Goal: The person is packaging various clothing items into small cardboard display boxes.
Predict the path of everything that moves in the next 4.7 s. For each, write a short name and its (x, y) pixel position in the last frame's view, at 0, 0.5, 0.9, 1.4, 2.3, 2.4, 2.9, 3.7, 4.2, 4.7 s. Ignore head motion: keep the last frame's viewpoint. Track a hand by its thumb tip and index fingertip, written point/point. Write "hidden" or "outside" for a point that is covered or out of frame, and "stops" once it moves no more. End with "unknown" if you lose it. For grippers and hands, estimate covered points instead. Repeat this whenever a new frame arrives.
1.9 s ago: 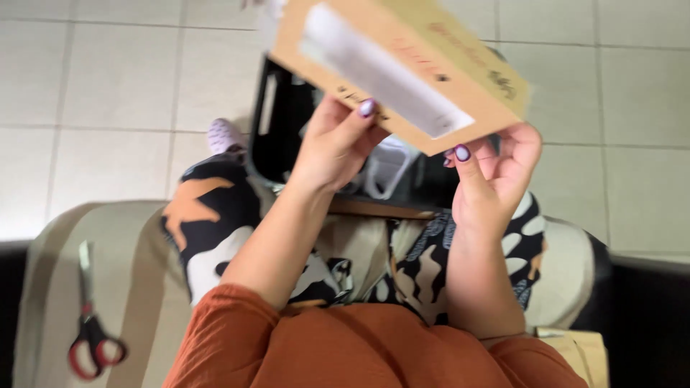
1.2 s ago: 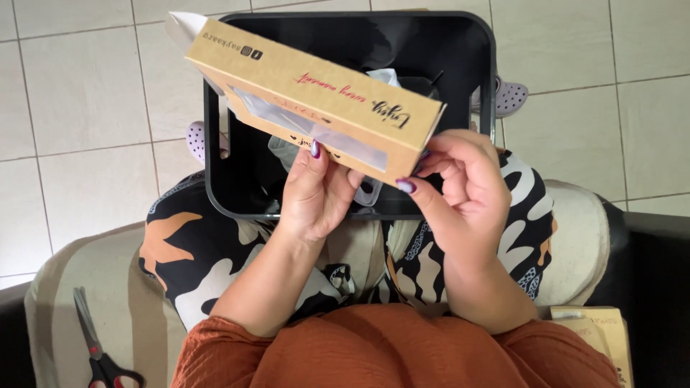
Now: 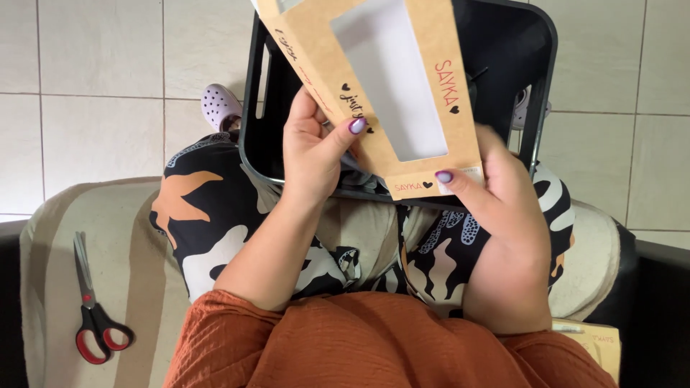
tan SAYKA window box: (377, 86) (365, 98) (339, 115) (402, 224) outside outside outside outside hidden hidden
tan SAYKA window box with handwritten label: hidden hidden hidden hidden outside outside outside (457, 152) (438, 93) (459, 95)
gray underwear: hidden hidden hidden hidden hidden hidden hidden (383, 124) (377, 100) (392, 110)
black underwear: hidden hidden hidden hidden hidden hidden hidden (448, 148) (430, 103) (445, 114)
white underwear: hidden hidden hidden hidden hidden hidden hidden (518, 176) (489, 108) (504, 118)
left hand: (357, 114)/(330, 79) (316, 93)/(318, 88) (299, 120)/(298, 131) (395, 245)/(398, 227) (433, 189)/(430, 181) (431, 188)/(429, 180) (433, 187)/(431, 179) (329, 126)/(354, 87) (317, 96)/(325, 59) (344, 112)/(345, 73)
right hand: (442, 165)/(451, 143) (442, 162)/(443, 178) (435, 185)/(440, 184) (549, 311)/(541, 300) outside outside outside (513, 193)/(526, 194) (527, 108)/(552, 50) (545, 116)/(593, 67)

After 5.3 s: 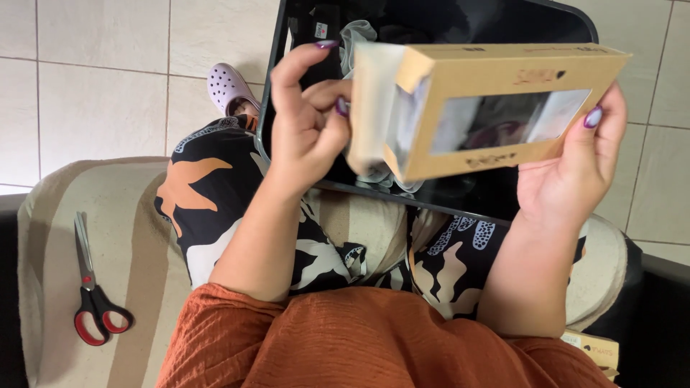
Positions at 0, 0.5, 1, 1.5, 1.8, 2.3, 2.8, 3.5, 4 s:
tan SAYKA window box with handwritten label: (501, 111) (517, 86) (508, 100) (587, 65) (618, 62) (600, 63) (502, 112) (588, 80) (600, 77)
gray underwear: (447, 124) (433, 90) (414, 118) (370, 81) (385, 111) (423, 94) (403, 63) stops
black underwear: (505, 121) (497, 102) (482, 123) (584, 62) (618, 55) (595, 57) (478, 137) (408, 68) (437, 91)
white underwear: (557, 116) (562, 115) (552, 129) (633, 100) (652, 101) (646, 98) (550, 145) (644, 105) (650, 103)
left hand: (340, 111)/(335, 64) (359, 88)/(370, 81) (369, 110)/(375, 99) (354, 108)/(350, 102) (339, 148)/(336, 145) (368, 122)/(374, 99) (397, 122)/(413, 99) (377, 119)/(381, 103) (352, 111)/(379, 109)
right hand: (590, 116)/(605, 79) (604, 129)/(652, 96) (603, 136)/(647, 99) (656, 131)/(689, 110) (667, 127)/outside (660, 135)/outside (607, 172)/(650, 122) (663, 139)/outside (671, 137)/outside

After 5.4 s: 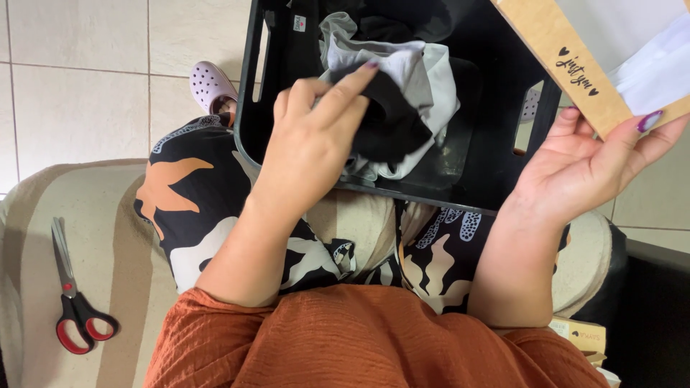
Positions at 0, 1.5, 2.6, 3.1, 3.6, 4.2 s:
tan SAYKA window box with handwritten label: (615, 48) (524, 79) (501, 87) (511, 79) (616, 47) (624, 49)
black underwear: (386, 113) (329, 100) stops
white underwear: (654, 70) (552, 102) (480, 109) (436, 91) (361, 67) (366, 66)
left hand: (347, 118)/(356, 109) (364, 110)/(384, 90) (357, 112)/(367, 65) (355, 111)/(350, 58) (332, 94)/(312, 31) (382, 130)/(411, 75)
right hand: (647, 118)/(689, 101) (598, 144)/(644, 117) (563, 169)/(613, 157) (581, 157)/(646, 132) (644, 129)/outside (644, 121)/outside

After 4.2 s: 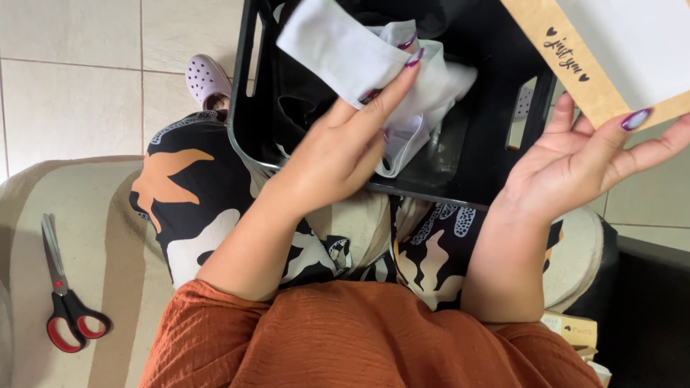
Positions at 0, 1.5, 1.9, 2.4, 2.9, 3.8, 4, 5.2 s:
tan SAYKA window box with handwritten label: (615, 48) (629, 51) (526, 48) (412, 68) (421, 84) (407, 80) (402, 76) (478, 135)
white underwear: (361, 63) (427, 92) (448, 93) stops
left hand: (377, 128)/(406, 72) (411, 166)/(451, 134) (412, 135)/(408, 88) (391, 118)/(389, 102) (403, 128)/(393, 99) (378, 121)/(353, 82) (369, 101)/(354, 139) (396, 163)/(390, 104)
right hand: (635, 119)/outside (634, 116)/outside (551, 107)/(648, 74) (479, 135)/(537, 87) (473, 158)/(512, 104) (506, 138)/(505, 107) (503, 136)/(502, 116) (560, 200)/(592, 168)

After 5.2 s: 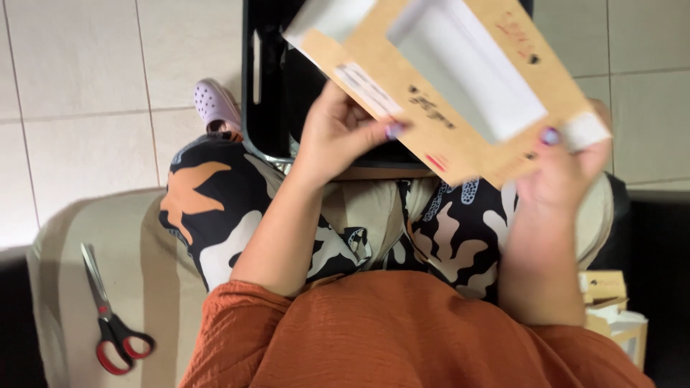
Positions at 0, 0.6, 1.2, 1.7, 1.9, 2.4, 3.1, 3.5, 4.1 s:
tan SAYKA window box with handwritten label: (458, 75) outside outside outside outside hidden hidden hidden hidden
pink window box: hidden outside outside outside outside (409, 97) (411, 28) (426, 32) (425, 42)
white underwear with black waistband: hidden hidden hidden hidden hidden (376, 94) (384, 63) (396, 67) (399, 66)
left hand: (394, 127)/(380, 75) (393, 127)/(406, 107) (398, 130)/(411, 115) (401, 131)/(412, 116) (400, 122)/(415, 111) (320, 86)/(322, 28) (304, 58)/(301, 18) (323, 68)/(321, 29) (322, 85)/(317, 27)
right hand: (548, 134)/(572, 100) outside outside outside unknown

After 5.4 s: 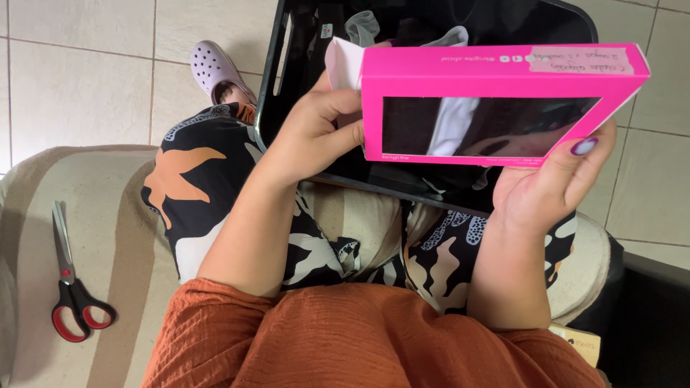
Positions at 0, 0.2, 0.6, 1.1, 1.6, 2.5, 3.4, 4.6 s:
pink window box: (494, 108) (529, 96) (577, 83) (613, 67) (661, 71) (604, 193) (563, 139) (504, 112)
white underwear with black waistband: (433, 126) (408, 98) (396, 61) (369, 55) (487, 47) (438, 38) stops
left hand: (378, 122)/(391, 107) (357, 111)/(367, 95) (337, 69)/(339, 68) (316, 71)/(317, 53) (447, 112)/(460, 19) (425, 115)/(459, 115) (401, 102)/(436, 101) (387, 85)/(415, 98)
right hand: (588, 135)/(598, 103) (614, 143)/(632, 121) (656, 147)/(683, 117) (672, 138)/(678, 116) (671, 136)/(658, 113) outside (641, 221)/outside (597, 167)/(626, 141)

